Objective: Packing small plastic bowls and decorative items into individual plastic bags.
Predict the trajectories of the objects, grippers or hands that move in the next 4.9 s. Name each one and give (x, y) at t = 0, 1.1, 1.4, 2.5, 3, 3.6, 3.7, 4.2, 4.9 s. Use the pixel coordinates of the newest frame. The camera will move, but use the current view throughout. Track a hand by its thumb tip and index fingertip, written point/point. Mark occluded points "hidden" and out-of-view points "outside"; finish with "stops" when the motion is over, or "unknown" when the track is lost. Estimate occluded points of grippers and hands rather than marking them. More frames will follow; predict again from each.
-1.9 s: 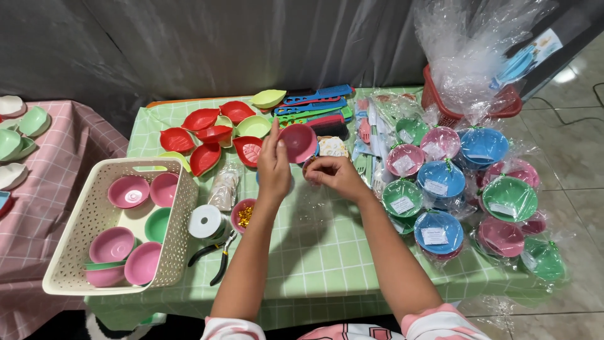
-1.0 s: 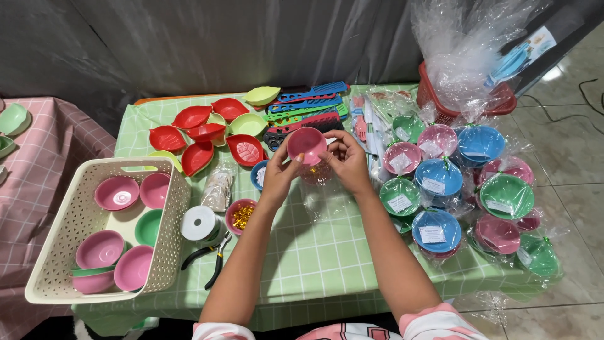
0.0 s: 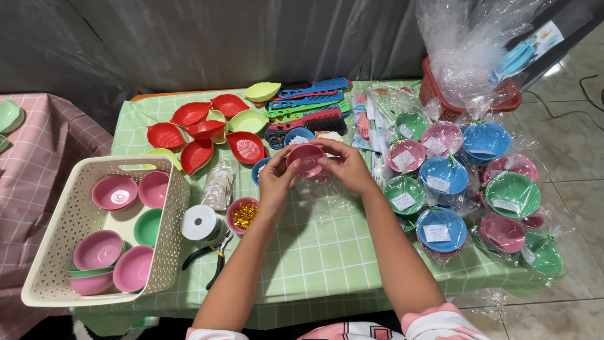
small pink plastic bowl: (307, 161) (316, 161) (318, 164) (309, 153) (273, 172) (280, 199) (278, 195) (282, 169) (299, 155)
clear plastic bag: (326, 194) (329, 194) (327, 194) (318, 176) (313, 181) (321, 229) (318, 227) (327, 207) (319, 201)
left hand: (302, 159)/(292, 143) (305, 163)/(302, 147) (304, 164)/(302, 148) (294, 160)/(286, 136) (274, 159)/(283, 149) (290, 180)/(303, 188) (286, 176)/(300, 185) (271, 157)/(284, 145) (285, 154)/(289, 144)
right hand: (316, 159)/(313, 137) (323, 157)/(320, 137) (325, 164)/(321, 141) (320, 154)/(319, 133) (319, 160)/(322, 162) (330, 168)/(323, 167) (324, 168)/(316, 164) (316, 175)/(316, 178) (310, 164)/(308, 153)

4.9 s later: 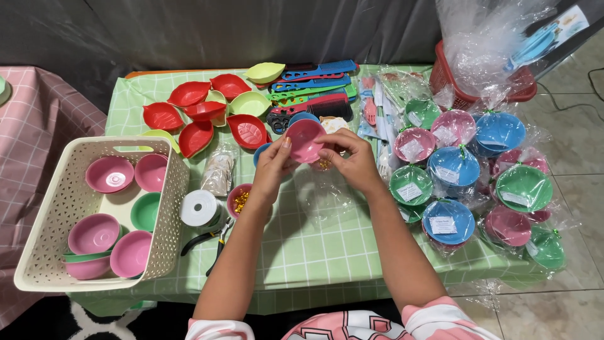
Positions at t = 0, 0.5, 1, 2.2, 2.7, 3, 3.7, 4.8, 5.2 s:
small pink plastic bowl: (305, 141) (313, 146) (323, 159) (305, 147) (316, 140) (293, 145) (286, 184) (286, 170) (297, 178)
clear plastic bag: (324, 189) (334, 194) (329, 189) (314, 175) (319, 167) (311, 161) (324, 195) (325, 180) (336, 160)
left hand: (289, 140)/(293, 129) (297, 146)/(301, 135) (310, 151)/(313, 137) (290, 143)/(289, 127) (296, 144)/(296, 128) (283, 140)/(286, 123) (291, 167)/(305, 176) (286, 152)/(308, 157) (305, 163)/(307, 176)
right hand: (316, 151)/(315, 139) (326, 144)/(320, 121) (331, 131)/(324, 138) (316, 148)/(311, 125) (325, 140)/(327, 120) (313, 151)/(311, 136) (318, 162)/(326, 159) (349, 134)/(347, 142) (372, 122)/(372, 124)

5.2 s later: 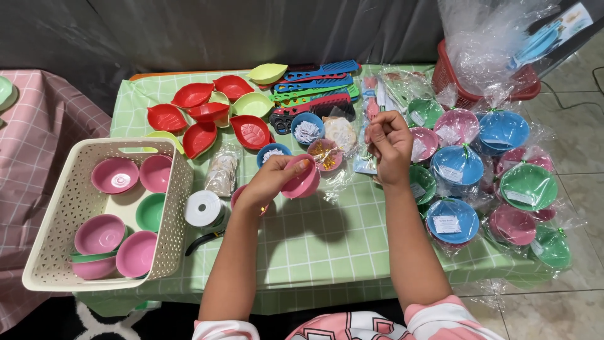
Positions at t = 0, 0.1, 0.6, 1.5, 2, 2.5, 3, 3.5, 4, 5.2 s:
small pink plastic bowl: (301, 178) (299, 177) (297, 166) (296, 144) (317, 143) (303, 156) (324, 153) (317, 167) (313, 187) (313, 179)
clear plastic bag: (340, 159) (340, 155) (337, 155) (311, 200) (334, 188) (311, 188) (328, 187) (315, 190) (313, 195) (313, 177)
left hand: (309, 162)/(311, 175) (309, 162)/(310, 174) (293, 147)/(304, 148) (279, 142)/(277, 120) (300, 145)/(303, 129) (300, 161)/(295, 130) (310, 156)/(312, 133) (300, 151)/(295, 151) (302, 148)/(299, 149) (306, 146)/(313, 141)
right hand: (375, 121)/(376, 123) (380, 121)/(382, 120) (358, 128)/(362, 112) (310, 171)/(311, 165) (326, 144)/(330, 114) (314, 149)/(312, 132) (334, 136)/(329, 128) (334, 145)/(327, 149) (329, 152)/(326, 151) (314, 156)/(318, 145)

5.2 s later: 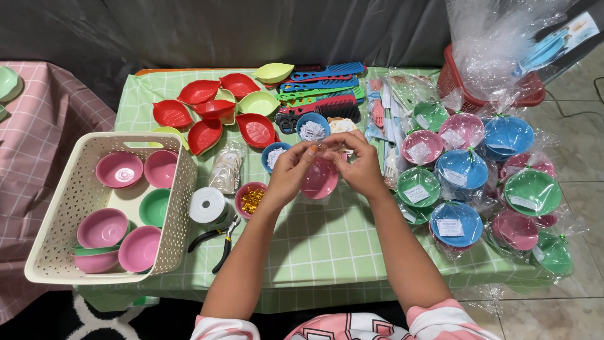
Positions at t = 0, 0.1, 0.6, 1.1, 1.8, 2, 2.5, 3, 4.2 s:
small pink plastic bowl: (318, 178) (314, 182) (314, 179) (325, 150) (325, 149) (325, 149) (325, 151) (321, 158) (327, 160)
clear plastic bag: (318, 177) (315, 177) (317, 171) (321, 139) (320, 138) (320, 139) (320, 141) (317, 145) (324, 153)
white paper label: hidden hidden hidden hidden hidden hidden (272, 148) (291, 116) (317, 150)
left hand: (312, 146)/(319, 141) (308, 144)/(317, 141) (312, 149)/(315, 140) (274, 137)/(278, 131) (272, 154)/(273, 151) (274, 152)/(277, 152) (266, 143)/(272, 137) (288, 110)/(286, 93) (312, 148)/(312, 132)
right hand: (320, 156)/(325, 145) (321, 161)/(322, 151) (339, 140)/(341, 130) (336, 147)/(337, 125) (336, 143)/(340, 124) (336, 143)/(339, 124) (334, 145)/(337, 126) (330, 151)/(329, 133) (334, 144)/(330, 136)

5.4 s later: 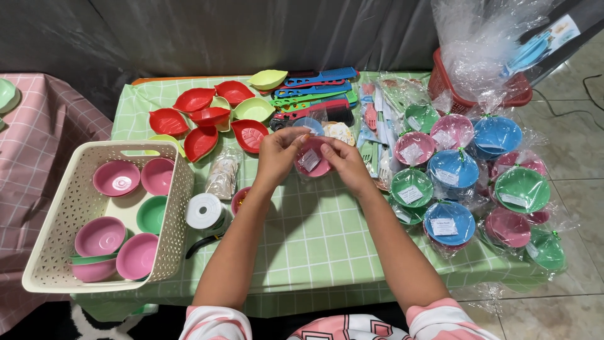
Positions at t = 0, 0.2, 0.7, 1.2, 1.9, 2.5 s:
small pink plastic bowl: (313, 158) (310, 164) (311, 174) (331, 192) (353, 201) (353, 201)
clear plastic bag: (311, 151) (309, 157) (309, 165) (329, 181) (351, 197) (351, 197)
white paper label: (310, 161) (304, 167) (309, 181) (331, 202) (349, 203) (349, 203)
pink bowl of gold twist ties: (243, 201) (243, 201) (243, 201) (243, 201) (254, 207) (256, 168)
left hand: (307, 137)/(310, 128) (309, 144)/(309, 129) (297, 126)/(291, 123) (295, 126)/(295, 136) (261, 225)/(252, 185) (266, 184)/(252, 146)
right hand: (320, 147)/(317, 137) (321, 144)/(315, 139) (319, 148)/(311, 156) (328, 167)/(321, 172) (286, 200)/(282, 192) (290, 188)/(290, 181)

